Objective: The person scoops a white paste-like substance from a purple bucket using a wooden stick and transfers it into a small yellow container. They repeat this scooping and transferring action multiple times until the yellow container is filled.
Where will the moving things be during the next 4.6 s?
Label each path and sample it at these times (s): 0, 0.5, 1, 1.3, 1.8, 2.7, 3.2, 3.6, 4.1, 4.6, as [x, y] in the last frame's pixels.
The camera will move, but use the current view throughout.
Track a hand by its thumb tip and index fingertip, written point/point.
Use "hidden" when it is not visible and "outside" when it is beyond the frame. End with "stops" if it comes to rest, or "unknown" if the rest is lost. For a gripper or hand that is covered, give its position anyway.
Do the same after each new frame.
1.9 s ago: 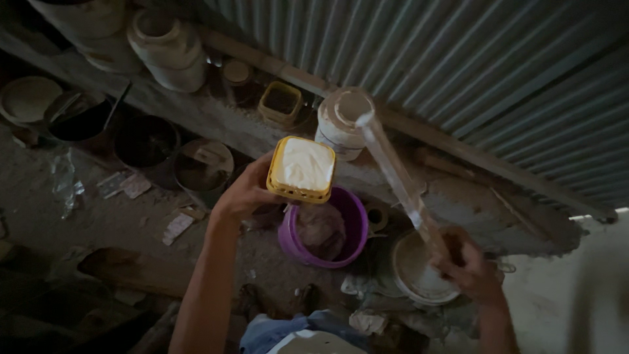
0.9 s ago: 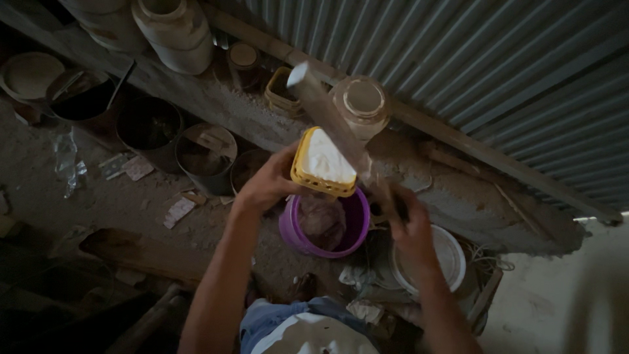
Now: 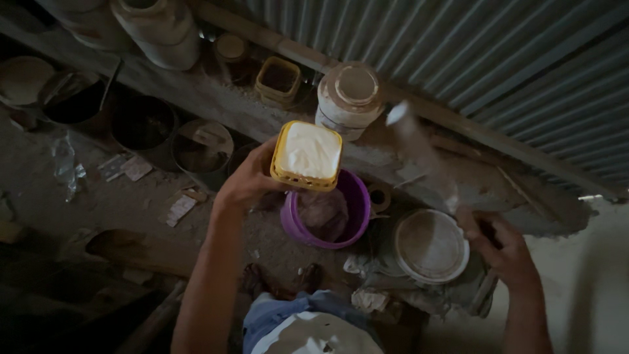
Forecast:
small yellow square container: [307, 155] [327, 165] [313, 165] [305, 160] [302, 158] [284, 183] [268, 209] [286, 199] [312, 238] [311, 217]
long wooden stick: [439, 172] [380, 129] [334, 149] [353, 175] [388, 197] [372, 125] [338, 78] [335, 97] hidden hidden
round white bucket lid: [431, 246] [431, 246] [431, 246] [431, 246] [431, 246] [431, 246] [431, 246] [431, 246] [431, 246] [451, 265]
left hand: [297, 190]/[298, 137] [312, 196]/[315, 147] [305, 196]/[302, 142] [297, 191]/[293, 141] [293, 190]/[291, 137] [284, 211]/[272, 165] [267, 231]/[254, 196] [285, 222]/[275, 191] [310, 246]/[305, 231] [303, 239]/[295, 222]
right hand: [470, 232]/[467, 222] [386, 204]/[381, 188] [369, 200]/[367, 180] [390, 215]/[387, 196] [420, 231]/[419, 214] [399, 166]/[408, 156] [388, 97]/[392, 88] [382, 114]/[390, 99] [375, 261]/[378, 260] [443, 298]/[442, 300]

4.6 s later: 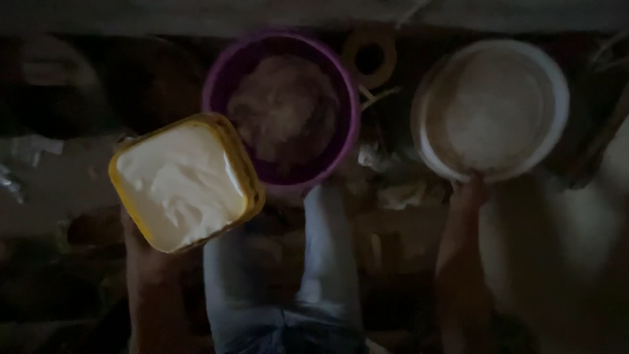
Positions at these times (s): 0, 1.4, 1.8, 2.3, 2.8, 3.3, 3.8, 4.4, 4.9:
small yellow square container: [185, 183] outside outside hidden hidden hidden hidden hidden hidden
round white bucket lid: [490, 111] [182, 173] stops
left hand: [168, 255]/[155, 207] outside outside unknown
right hand: [477, 167]/[475, 167] outside unknown

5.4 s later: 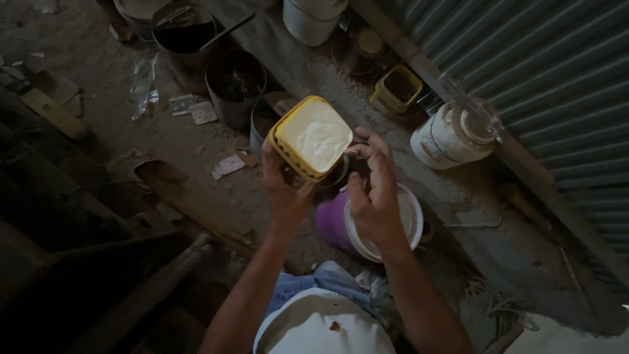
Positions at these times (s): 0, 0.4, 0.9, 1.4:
small yellow square container: [311, 138] [304, 135] [276, 147] [202, 151]
left hand: [328, 165]/[284, 127] [320, 162]/[282, 126] [277, 181]/[248, 130] [216, 188]/[169, 138]
right hand: [354, 177]/[348, 155] [356, 178]/[357, 140] [336, 153]/[305, 119] [255, 148]/[211, 131]

